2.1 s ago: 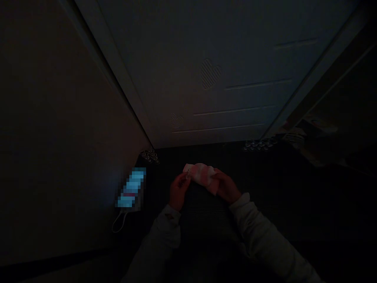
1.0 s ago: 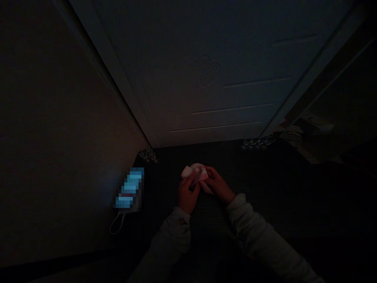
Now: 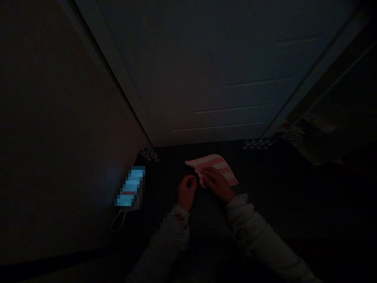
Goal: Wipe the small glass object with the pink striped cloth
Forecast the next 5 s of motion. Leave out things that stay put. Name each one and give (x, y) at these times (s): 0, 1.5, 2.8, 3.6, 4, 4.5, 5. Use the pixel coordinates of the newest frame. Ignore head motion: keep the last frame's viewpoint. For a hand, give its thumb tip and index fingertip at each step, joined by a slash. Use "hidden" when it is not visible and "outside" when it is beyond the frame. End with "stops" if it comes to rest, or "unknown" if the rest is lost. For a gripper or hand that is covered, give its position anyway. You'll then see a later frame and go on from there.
left hand: (196, 180)/(197, 178) (192, 176)/(193, 179) (195, 178)/(196, 175) (190, 176)/(191, 174) (193, 177)/(195, 177) stops
right hand: (205, 179)/(200, 173) (197, 188)/(194, 179) (202, 178)/(200, 178) (202, 179)/(199, 178) stops

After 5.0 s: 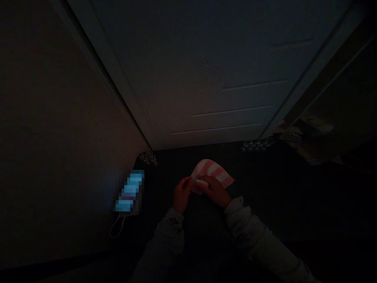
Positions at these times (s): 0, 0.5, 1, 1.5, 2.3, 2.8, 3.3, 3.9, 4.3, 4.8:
left hand: (192, 180)/(193, 178) (189, 180)/(191, 178) (186, 179)/(188, 179) (187, 179)/(189, 179) (184, 178)/(187, 179) (188, 180)/(189, 179) (189, 181)/(190, 179) (186, 179)/(187, 177) stops

